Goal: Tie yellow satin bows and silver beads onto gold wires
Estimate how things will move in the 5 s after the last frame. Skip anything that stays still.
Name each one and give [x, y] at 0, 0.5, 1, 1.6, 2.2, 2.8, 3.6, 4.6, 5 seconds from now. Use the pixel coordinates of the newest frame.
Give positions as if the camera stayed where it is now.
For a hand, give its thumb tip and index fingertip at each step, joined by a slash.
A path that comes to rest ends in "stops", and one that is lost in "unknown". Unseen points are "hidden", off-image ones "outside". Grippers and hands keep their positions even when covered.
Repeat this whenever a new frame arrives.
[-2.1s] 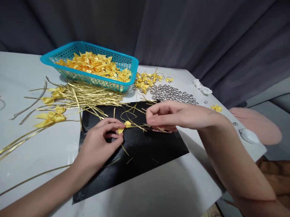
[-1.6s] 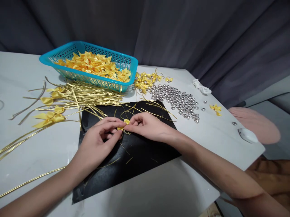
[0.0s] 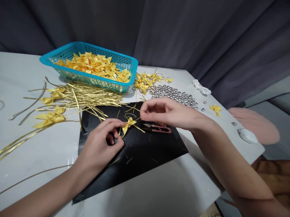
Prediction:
yellow satin bow with gold wire: [130, 123] [132, 124] [133, 129] [130, 123] [129, 123] [131, 122] [128, 129] [134, 126] [138, 135]
left hand: [122, 134]/[127, 127] [122, 133]/[128, 127] [121, 137]/[130, 131] [124, 132]/[128, 127] [124, 133]/[128, 128] [120, 137]/[129, 132] [125, 130]/[124, 131] [130, 134]/[127, 133] [128, 134]/[127, 135]
right hand: [139, 121]/[143, 123] [161, 103]/[172, 115] [126, 132]/[134, 135] [134, 111]/[135, 111] [130, 117]/[133, 120] [130, 116]/[135, 119] [121, 125]/[127, 127] [164, 110]/[164, 117] [163, 114]/[160, 116]

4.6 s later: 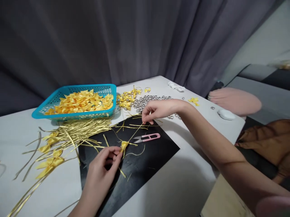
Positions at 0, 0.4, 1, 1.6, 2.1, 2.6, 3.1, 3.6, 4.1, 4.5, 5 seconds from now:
yellow satin bow with gold wire: [124, 145] [130, 151] [126, 146] [126, 144] [117, 147] [115, 146] [127, 147] [122, 150] [126, 144] [124, 147] [119, 145]
left hand: [122, 153]/[121, 153] [121, 154]/[122, 154] [116, 154]/[121, 151] [112, 153]/[117, 151] [112, 159]/[118, 152] [110, 158]/[114, 151] [113, 159]/[121, 156] [111, 160]/[117, 155] [115, 158]/[122, 150] [117, 159]/[122, 152] [121, 157]/[120, 153]
right hand: [144, 122]/[146, 128] [145, 125]/[143, 128] [142, 138]/[141, 139] [156, 125]/[160, 127] [134, 126]/[134, 127] [123, 153]/[129, 151] [144, 133]/[152, 133] [131, 128]/[149, 124] [139, 116]/[151, 115] [130, 125]/[142, 124] [120, 151]/[129, 150]

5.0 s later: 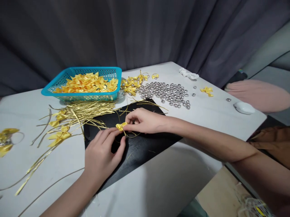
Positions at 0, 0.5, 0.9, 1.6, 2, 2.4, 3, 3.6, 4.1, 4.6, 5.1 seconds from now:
yellow satin bow with gold wire: [121, 126] [120, 127] [118, 125] [116, 122] [116, 129] [116, 130] [117, 136] [115, 128] [120, 133] [121, 130] [115, 126]
left hand: [123, 137]/[122, 134] [120, 128]/[115, 128] [119, 129]/[111, 126] [116, 125]/[113, 126] [112, 127]/[112, 126] [113, 132]/[111, 128] [112, 136]/[113, 135] [116, 130]/[114, 128] [116, 130]/[117, 132] [118, 130]/[119, 131] [112, 126]/[113, 129]
right hand: [122, 132]/[131, 131] [120, 127]/[125, 130] [116, 129]/[121, 130] [115, 128]/[119, 125] [115, 130]/[122, 128] [113, 134]/[120, 130] [115, 138]/[117, 130] [114, 130]/[121, 125] [117, 131]/[119, 133] [120, 122]/[124, 126] [126, 110]/[129, 112]

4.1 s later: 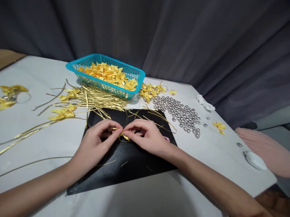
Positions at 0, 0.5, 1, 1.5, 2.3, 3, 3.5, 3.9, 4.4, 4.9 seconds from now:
yellow satin bow with gold wire: [125, 135] [127, 132] [124, 126] [126, 131] [129, 132] [128, 134] [126, 129] [125, 128] [126, 128] [127, 131]
left hand: [123, 130]/[122, 132] [125, 131]/[124, 133] [120, 125]/[119, 127] [125, 130]/[122, 132] [126, 132]/[124, 134] [126, 133]/[123, 136] [123, 126]/[121, 131] [125, 125]/[119, 129] [129, 133]/[126, 135] [126, 130]/[125, 136]
right hand: [123, 132]/[123, 134] [130, 124]/[132, 129] [144, 115]/[145, 118] [126, 127]/[133, 128] [130, 120]/[134, 125] [126, 127]/[131, 131] [120, 133]/[127, 131] [121, 134]/[127, 132] [124, 131]/[129, 133] [128, 122]/[130, 130]

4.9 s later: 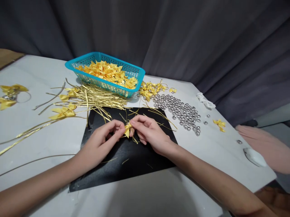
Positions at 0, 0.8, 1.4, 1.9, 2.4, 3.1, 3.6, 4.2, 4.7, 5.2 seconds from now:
yellow satin bow with gold wire: [128, 129] [127, 128] [129, 129] [127, 127] [124, 131] [126, 135] [127, 132] [128, 139] [126, 136] [126, 132]
left hand: [126, 128]/[126, 134] [127, 131]/[122, 138] [126, 141]/[125, 148] [124, 130]/[122, 139] [122, 127]/[119, 136] [129, 134]/[128, 131] [126, 132]/[126, 135] [124, 132]/[123, 143] [125, 133]/[125, 132] [123, 128]/[121, 134]
right hand: [128, 120]/[131, 128] [128, 123]/[129, 130] [131, 120]/[134, 128] [130, 121]/[132, 128] [123, 129]/[123, 127] [137, 126]/[137, 130] [147, 119]/[138, 117] [137, 124]/[133, 120] [129, 133]/[130, 137] [132, 126]/[133, 131]

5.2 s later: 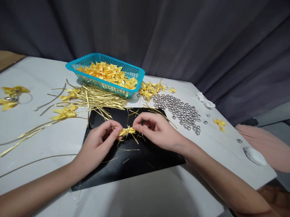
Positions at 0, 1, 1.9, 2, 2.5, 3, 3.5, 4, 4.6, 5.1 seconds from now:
yellow satin bow with gold wire: [127, 131] [125, 126] [127, 127] [126, 128] [121, 128] [124, 130] [130, 132] [128, 138] [129, 138] [126, 142]
left hand: [123, 127]/[121, 134] [123, 126]/[120, 135] [130, 134]/[122, 141] [129, 134]/[122, 140] [124, 137]/[117, 144] [127, 133]/[121, 141] [120, 137]/[129, 128] [121, 142]/[129, 143] [122, 140]/[129, 140] [119, 138]/[123, 139]
right hand: [133, 126]/[134, 131] [123, 135]/[122, 134] [133, 128]/[128, 132] [130, 130]/[127, 133] [125, 135]/[122, 137] [126, 131]/[127, 136] [131, 127]/[133, 132] [125, 133]/[127, 140] [126, 132]/[127, 138] [123, 139]/[121, 134]

